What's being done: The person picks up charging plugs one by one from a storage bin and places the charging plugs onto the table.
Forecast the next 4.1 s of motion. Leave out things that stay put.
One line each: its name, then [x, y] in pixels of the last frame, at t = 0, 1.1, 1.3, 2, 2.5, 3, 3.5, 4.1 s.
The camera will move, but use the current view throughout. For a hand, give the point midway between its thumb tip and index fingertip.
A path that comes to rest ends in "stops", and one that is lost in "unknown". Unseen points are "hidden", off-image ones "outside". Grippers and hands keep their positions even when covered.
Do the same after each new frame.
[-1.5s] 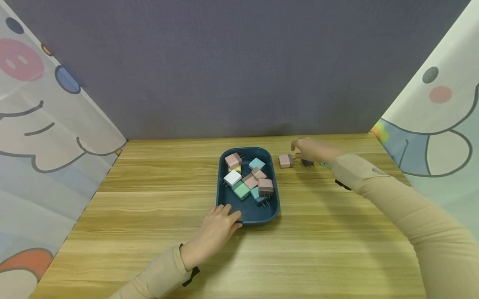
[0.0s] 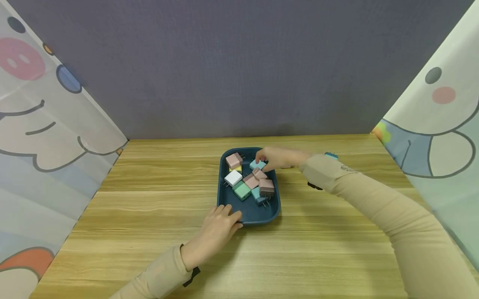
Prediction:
pink charging plug: [260, 174] [260, 175] [258, 174] [257, 174] [257, 172] [256, 167] [259, 162] [269, 154]
right hand: [259, 169] [254, 174] [253, 175] [254, 180] [253, 174] [252, 169] [255, 163] [265, 155]

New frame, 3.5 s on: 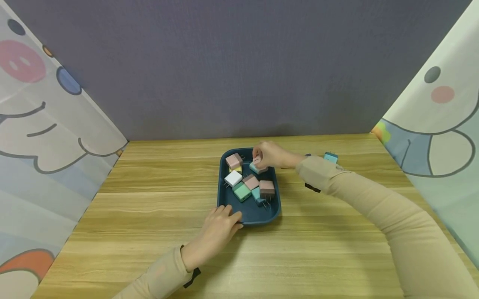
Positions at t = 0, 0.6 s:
pink charging plug: [259, 162] [269, 155]
right hand: [255, 163] [265, 155]

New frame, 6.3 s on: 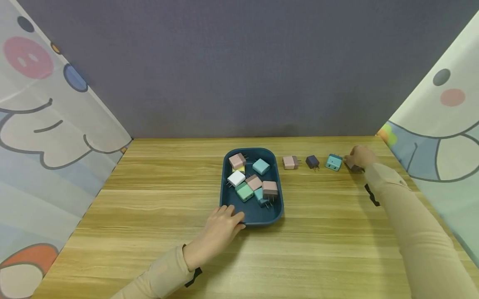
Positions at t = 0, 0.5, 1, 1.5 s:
right hand: [355, 157] [353, 150] [339, 146] [321, 144]

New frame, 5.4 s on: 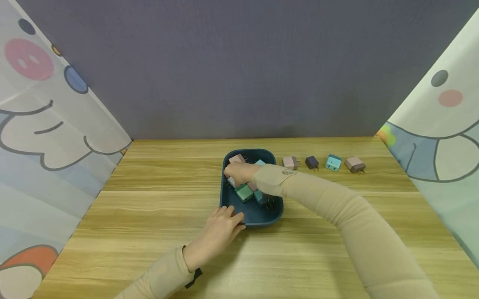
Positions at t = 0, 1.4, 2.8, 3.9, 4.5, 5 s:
white charging plug: [232, 180] [236, 173] [261, 164] [286, 167] [290, 171] [290, 175]
right hand: [228, 185] [233, 177] [261, 166] [285, 169] [291, 174] [290, 178]

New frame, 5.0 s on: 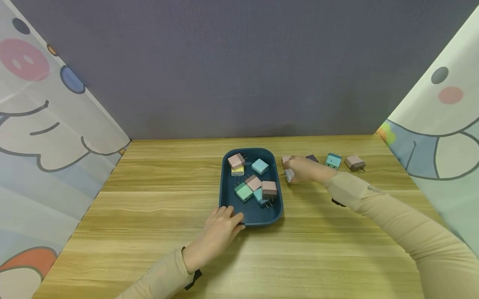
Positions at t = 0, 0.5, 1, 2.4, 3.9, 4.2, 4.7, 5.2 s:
right hand: [290, 178] [289, 179] [289, 181] [288, 185] [281, 178] [273, 181] [264, 193] [264, 198]

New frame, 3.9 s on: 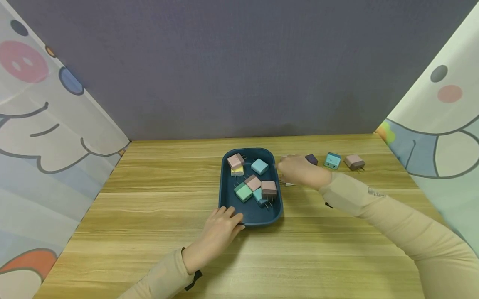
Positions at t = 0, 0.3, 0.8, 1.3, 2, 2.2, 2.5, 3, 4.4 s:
right hand: [281, 178] [272, 181] [264, 193] [263, 198] [264, 201] [264, 202] [263, 203] [263, 204] [266, 192]

